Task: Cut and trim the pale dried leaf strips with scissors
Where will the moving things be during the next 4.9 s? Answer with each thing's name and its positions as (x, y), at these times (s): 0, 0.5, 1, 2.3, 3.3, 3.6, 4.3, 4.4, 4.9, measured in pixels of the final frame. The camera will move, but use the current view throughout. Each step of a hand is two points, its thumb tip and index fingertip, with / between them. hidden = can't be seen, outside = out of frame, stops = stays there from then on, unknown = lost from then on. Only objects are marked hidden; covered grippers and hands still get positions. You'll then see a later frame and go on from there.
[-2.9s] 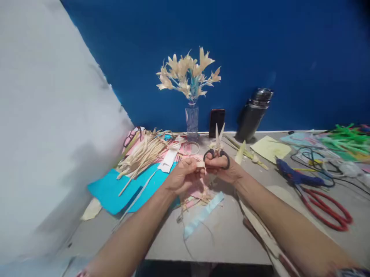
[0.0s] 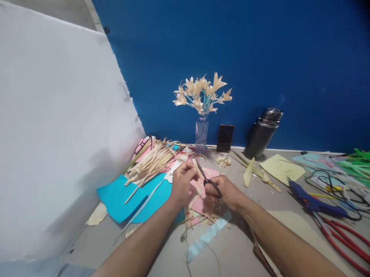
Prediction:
black-handled scissors: (206, 179) (221, 163) (222, 164) (205, 183) (205, 182) (221, 166) (223, 165) stops
pale dried leaf strip: (195, 166) (206, 175) (206, 172) (191, 167) (190, 166) (204, 172) (211, 181) (212, 177) (212, 176)
left hand: (198, 169)/(195, 173) (207, 179)/(201, 180) (205, 172)/(201, 174) (192, 168)/(187, 170) (191, 167)/(187, 169) (204, 172)/(199, 174) (212, 178)/(207, 182) stops
right hand: (202, 188)/(210, 198) (210, 177)/(208, 173) (209, 175)/(210, 174) (201, 194)/(204, 202) (201, 192)/(212, 202) (207, 178)/(208, 171) (210, 180)/(211, 176) (214, 177)/(214, 175) (211, 176)/(213, 172)

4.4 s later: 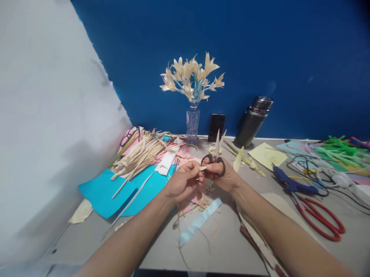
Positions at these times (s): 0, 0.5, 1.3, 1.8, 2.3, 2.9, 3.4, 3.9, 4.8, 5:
black-handled scissors: (216, 153) (215, 153) (214, 155) (210, 159) (211, 157) (198, 172) stops
pale dried leaf strip: (202, 168) (203, 166) (199, 163) (198, 164) (196, 164) (189, 161) stops
left hand: (201, 168)/(198, 171) (203, 167)/(199, 171) (203, 171)/(199, 170) (200, 166)/(196, 167) (199, 165)/(195, 167) (190, 160)/(188, 162) (192, 162)/(190, 165) (191, 163)/(189, 167) (189, 164)/(187, 167) (188, 165)/(187, 167)
right hand: (205, 167)/(205, 166) (202, 166)/(204, 163) (200, 166)/(203, 161) (198, 171)/(202, 167) (198, 171)/(202, 166) (194, 181)/(201, 187) (198, 178)/(201, 188) (196, 181)/(203, 189) (197, 182)/(206, 190) (196, 181)/(206, 189)

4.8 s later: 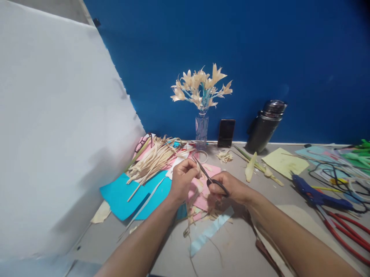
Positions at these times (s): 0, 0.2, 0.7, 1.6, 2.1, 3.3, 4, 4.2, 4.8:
black-handled scissors: (209, 178) (209, 179) (210, 179) (210, 179) (224, 160) (209, 179) (223, 160) stops
pale dried leaf strip: (197, 168) (197, 168) (197, 168) (198, 168) (208, 170) (195, 164) (208, 171) stops
left hand: (199, 170)/(197, 173) (198, 171)/(197, 173) (198, 171)/(197, 172) (199, 170)/(197, 172) (210, 172)/(206, 173) (196, 165)/(193, 168) (207, 171)/(201, 173) (211, 177)/(206, 177) (209, 175)/(206, 176)
right hand: (207, 188)/(217, 197) (206, 188)/(217, 196) (207, 188)/(219, 197) (207, 191)/(218, 197) (209, 174)/(212, 170) (207, 192)/(211, 198) (210, 173)/(212, 169) (212, 173)/(214, 168) (211, 169)/(212, 172)

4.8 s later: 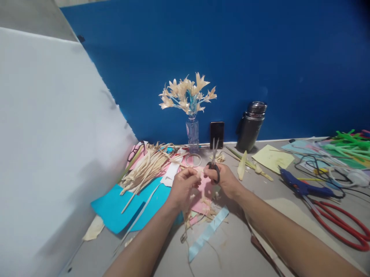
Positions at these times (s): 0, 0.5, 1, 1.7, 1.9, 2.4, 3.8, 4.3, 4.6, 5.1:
black-handled scissors: (214, 162) (198, 180) (199, 180) (216, 163) (204, 174) (204, 183) (214, 164) (214, 164) (222, 161) (217, 162)
pale dried leaf strip: (200, 172) (191, 173) (190, 169) (199, 174) (194, 173) (190, 172) (200, 175) stops
left hand: (201, 178)/(199, 179) (194, 172)/(192, 174) (194, 171)/(191, 175) (200, 174)/(196, 176) (197, 173)/(192, 175) (194, 174)/(191, 177) (202, 176)/(197, 179) (202, 176)/(199, 178) (201, 174)/(198, 179) (196, 171)/(201, 178)
right hand: (204, 172)/(205, 175) (194, 187)/(200, 198) (193, 188)/(204, 198) (202, 174)/(206, 172) (200, 185)/(204, 188) (204, 194)/(209, 201) (203, 179)/(205, 173) (204, 181)/(206, 174) (211, 177)/(211, 174) (206, 176)/(207, 173)

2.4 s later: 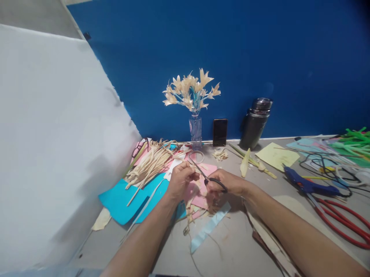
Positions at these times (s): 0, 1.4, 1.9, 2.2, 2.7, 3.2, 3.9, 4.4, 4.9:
black-handled scissors: (206, 178) (216, 159) (217, 160) (225, 156) (220, 158) (221, 157) (217, 160) (218, 158) (222, 154)
pale dried leaf strip: (193, 167) (202, 170) (205, 170) (205, 170) (204, 172) (207, 173) (208, 173) (208, 174) (209, 166)
left hand: (197, 169)/(193, 172) (205, 171)/(199, 174) (205, 171)/(201, 173) (203, 169)/(200, 174) (199, 166)/(203, 173) (199, 168)/(207, 173) (208, 174)/(207, 178) (208, 175)/(206, 179) (212, 167)/(210, 164)
right hand: (206, 188)/(211, 195) (205, 174)/(207, 169) (207, 176)/(208, 170) (213, 172)/(214, 169) (208, 171)/(209, 169) (211, 172)/(212, 170) (207, 176)/(210, 171) (208, 174)/(209, 170) (209, 166)/(212, 163)

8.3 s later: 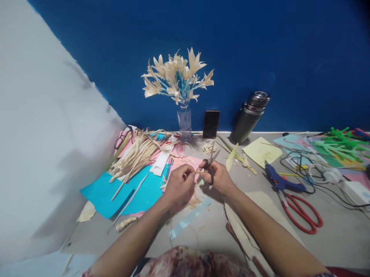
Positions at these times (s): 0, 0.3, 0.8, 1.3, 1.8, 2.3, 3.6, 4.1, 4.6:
pale dried leaf strip: (197, 172) (195, 172) (196, 175) (196, 173) (192, 176) (199, 183) (198, 180) stops
left hand: (196, 172)/(194, 177) (192, 173)/(194, 176) (190, 175)/(195, 177) (196, 176)/(194, 176) (197, 181)/(193, 182) (200, 182)/(194, 183) (194, 183)/(194, 181) (197, 179)/(192, 180) (198, 181)/(194, 182)
right hand: (200, 174)/(200, 168) (200, 172)/(201, 168) (199, 173)/(200, 173) (200, 175)/(202, 170) (196, 180)/(199, 174) (197, 181)/(200, 175) (201, 180)/(202, 174) (195, 180)/(199, 174) (199, 181)/(200, 175)

